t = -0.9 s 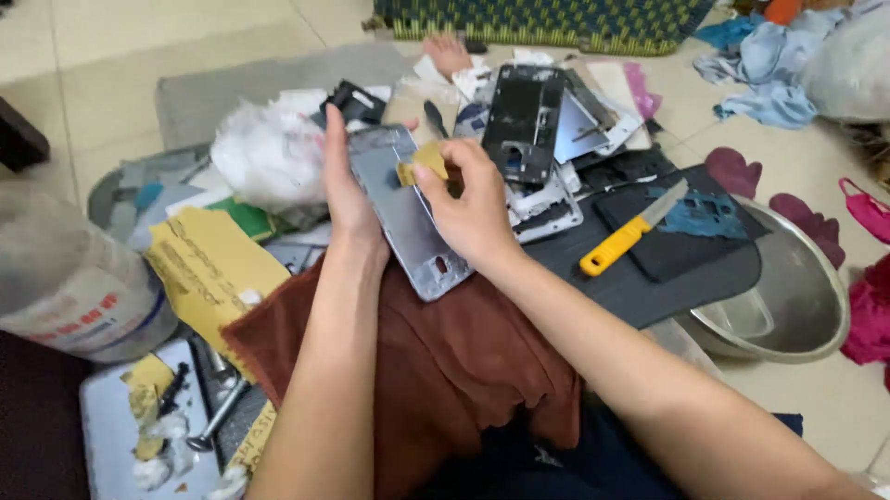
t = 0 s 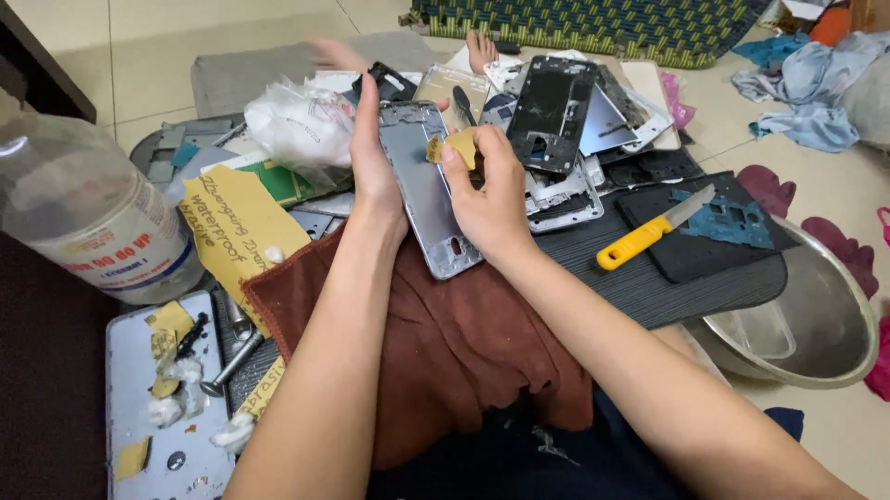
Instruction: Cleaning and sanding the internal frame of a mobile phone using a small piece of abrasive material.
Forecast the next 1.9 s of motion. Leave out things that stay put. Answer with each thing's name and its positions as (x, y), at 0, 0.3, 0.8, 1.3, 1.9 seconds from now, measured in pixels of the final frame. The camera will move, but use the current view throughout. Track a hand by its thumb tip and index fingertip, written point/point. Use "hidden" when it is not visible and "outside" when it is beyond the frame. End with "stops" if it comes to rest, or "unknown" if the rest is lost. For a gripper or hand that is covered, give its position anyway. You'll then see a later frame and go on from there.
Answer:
gray phone frame: (426, 187) (434, 189) (359, 210) (394, 189) (536, 171)
small yellow sandpaper piece: (455, 147) (461, 151) (477, 184) (504, 215) (575, 167)
left hand: (360, 83)/(439, 101) (370, 85)/(452, 106) (288, 115)/(379, 128) (346, 93)/(430, 112) (509, 75)/(573, 98)
right hand: (448, 153)/(455, 149) (454, 157)/(461, 150) (476, 195)/(483, 190) (503, 225)/(505, 221) (564, 172)/(565, 171)

